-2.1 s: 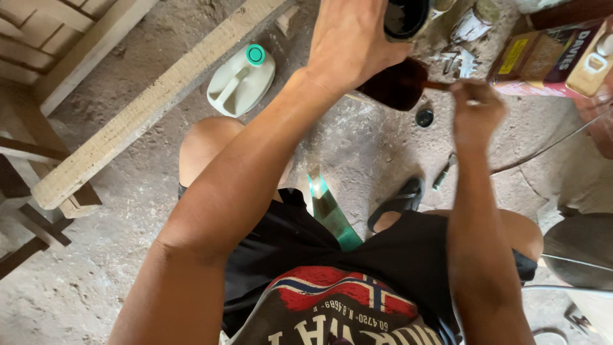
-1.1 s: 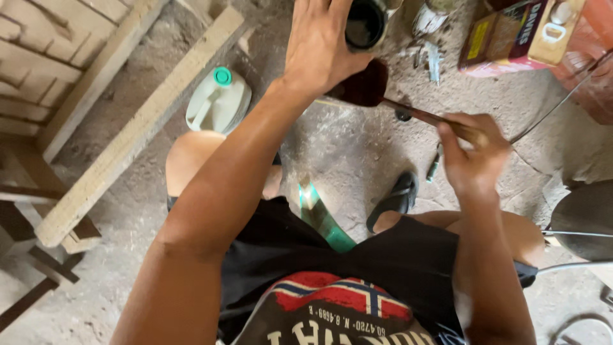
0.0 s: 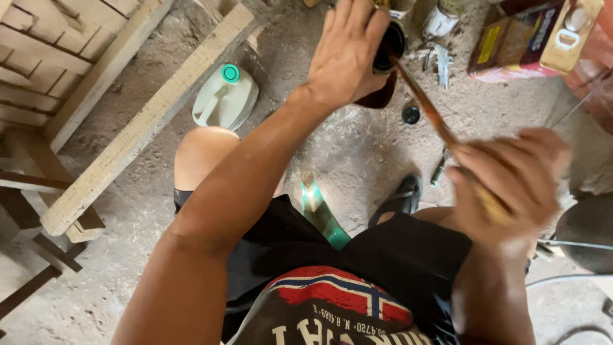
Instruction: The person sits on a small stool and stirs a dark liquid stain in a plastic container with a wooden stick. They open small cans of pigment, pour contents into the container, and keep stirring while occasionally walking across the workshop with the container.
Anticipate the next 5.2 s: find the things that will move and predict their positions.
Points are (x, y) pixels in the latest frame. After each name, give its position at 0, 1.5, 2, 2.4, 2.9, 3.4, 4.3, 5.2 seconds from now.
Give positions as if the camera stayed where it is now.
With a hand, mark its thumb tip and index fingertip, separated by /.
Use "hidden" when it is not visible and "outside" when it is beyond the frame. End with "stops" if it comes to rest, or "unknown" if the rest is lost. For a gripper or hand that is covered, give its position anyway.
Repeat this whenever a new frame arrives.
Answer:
wooden stirring stick: (443, 129) (491, 69) (484, 81) (397, 94) (404, 91) (389, 91) (389, 94) (395, 98)
small can of dark pigment: (388, 46) (388, 30) (381, 27) (376, 25) (369, 22) (372, 29) (376, 27) (384, 24)
left hand: (383, 72)/(387, 14) (382, 59)/outside unknown
right hand: (451, 163)/(471, 153) (604, 119)/(574, 105) (575, 108)/(566, 108) (405, 85)/(407, 79) (393, 82)/(396, 77) (382, 90)/(386, 82) (383, 88)/(388, 80) (380, 86)/(383, 80)

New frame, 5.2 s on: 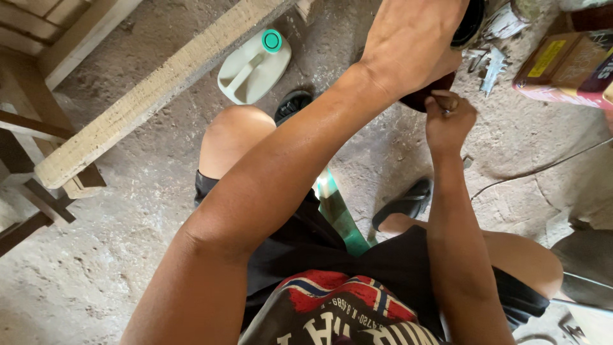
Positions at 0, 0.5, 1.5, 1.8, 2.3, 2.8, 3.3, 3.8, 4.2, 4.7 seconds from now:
wooden stirring stick: (444, 103) (545, 96) (502, 111) (482, 103) (468, 126) outside outside outside outside outside
small can of dark pigment: (467, 21) (433, 79) (401, 134) (400, 129) (400, 129) (400, 129) hidden hidden hidden hidden
rectangular plastic stain container: (425, 93) (425, 93) (425, 93) (425, 93) (432, 86) (537, 113) outside outside outside outside
right hand: (431, 86)/(436, 80) (599, 114)/outside (508, 117)/(517, 113) (476, 103)/(485, 97) (461, 112)/(474, 106) outside outside outside outside outside

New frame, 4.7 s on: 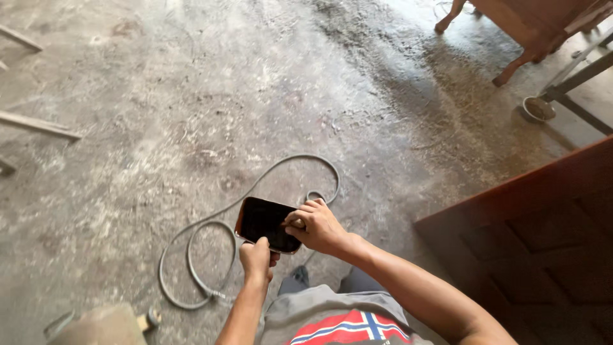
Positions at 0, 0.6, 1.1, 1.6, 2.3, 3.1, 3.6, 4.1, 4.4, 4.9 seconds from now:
wooden stirring stick: (290, 223) (352, 68) outside outside outside outside outside outside outside outside
rectangular plastic stain container: (269, 224) (327, 67) outside outside outside outside outside outside stops
left hand: (265, 241)/(273, 244) (312, 99)/(316, 103) (356, 17)/(360, 22) outside outside outside outside outside outside outside
right hand: (290, 230)/(290, 222) (347, 73)/(350, 68) outside outside outside outside outside outside outside outside

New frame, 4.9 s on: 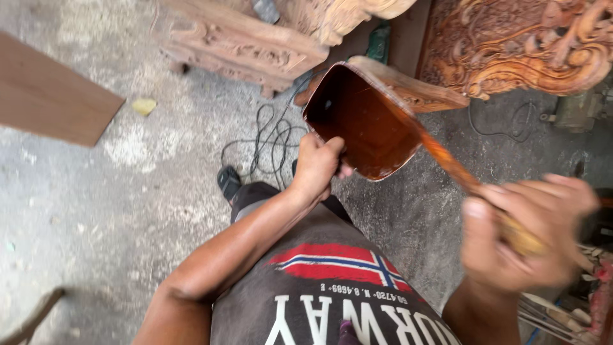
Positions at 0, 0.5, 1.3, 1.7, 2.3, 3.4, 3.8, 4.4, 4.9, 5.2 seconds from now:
wooden stirring stick: (448, 161) (366, 135) (335, 134) (370, 130) (421, 165) (343, 120) (323, 101) (315, 107) (321, 103) (313, 104)
rectangular plastic stain container: (363, 121) (318, 121) (299, 112) (310, 118) (337, 121) (308, 105) (294, 102) (290, 101) stops
left hand: (339, 143)/(343, 156) (303, 135)/(309, 141) (288, 126)/(295, 127) (295, 136)/(303, 141) (317, 143)/(322, 150) (296, 123)/(297, 120) (285, 119)/(288, 118) stops
right hand: (467, 194)/(485, 192) (357, 142)/(362, 139) (328, 134)/(333, 128) (370, 138)/(377, 133) (432, 204)/(448, 196) (335, 118)/(339, 114) (325, 109)/(328, 103) (321, 115)/(324, 106) (323, 112)/(325, 104) (319, 111)/(322, 102)

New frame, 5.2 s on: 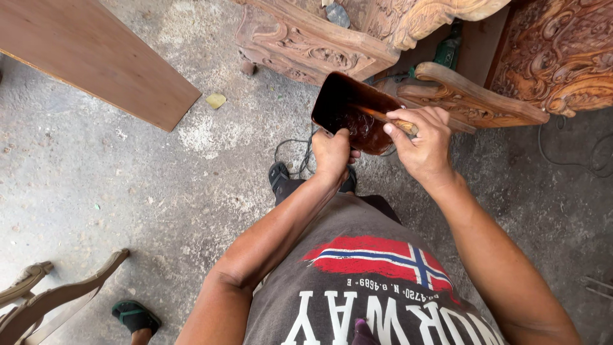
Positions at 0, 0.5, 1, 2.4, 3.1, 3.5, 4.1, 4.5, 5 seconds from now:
wooden stirring stick: (383, 118) (394, 107) hidden (369, 122) (476, 159) (421, 130) (428, 123) (488, 141) (509, 150)
rectangular plastic stain container: (355, 113) (352, 109) (367, 107) (345, 115) (383, 119) (370, 114) (361, 113) (381, 111) (393, 116)
left hand: (345, 130)/(348, 130) (340, 126)/(336, 120) (350, 125)/(337, 111) (338, 136)/(342, 137) (361, 141)/(368, 149) (353, 133)/(360, 135) (344, 134)/(353, 141) (358, 136)/(365, 144) (369, 140)/(374, 149)
right hand: (389, 127)/(393, 117) (392, 109)/(405, 96) (304, 124)/(275, 108) (355, 116)/(362, 112) (479, 190)/(501, 182) (403, 133)/(415, 129) (426, 132)/(437, 125) (562, 201)/(575, 189) (589, 231)/(597, 229)

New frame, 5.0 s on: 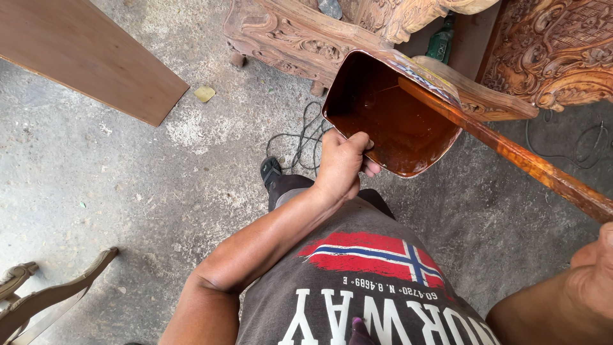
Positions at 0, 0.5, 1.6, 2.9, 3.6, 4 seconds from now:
wooden stirring stick: (503, 147) (504, 142) (551, 210) outside outside outside
rectangular plastic stain container: (393, 113) (394, 113) (445, 150) outside outside outside
left hand: (368, 137)/(372, 146) (369, 138)/(376, 146) (430, 159)/(432, 167) outside outside outside
right hand: (577, 225)/(584, 224) (577, 226)/(585, 226) (544, 227)/(564, 224) outside outside outside

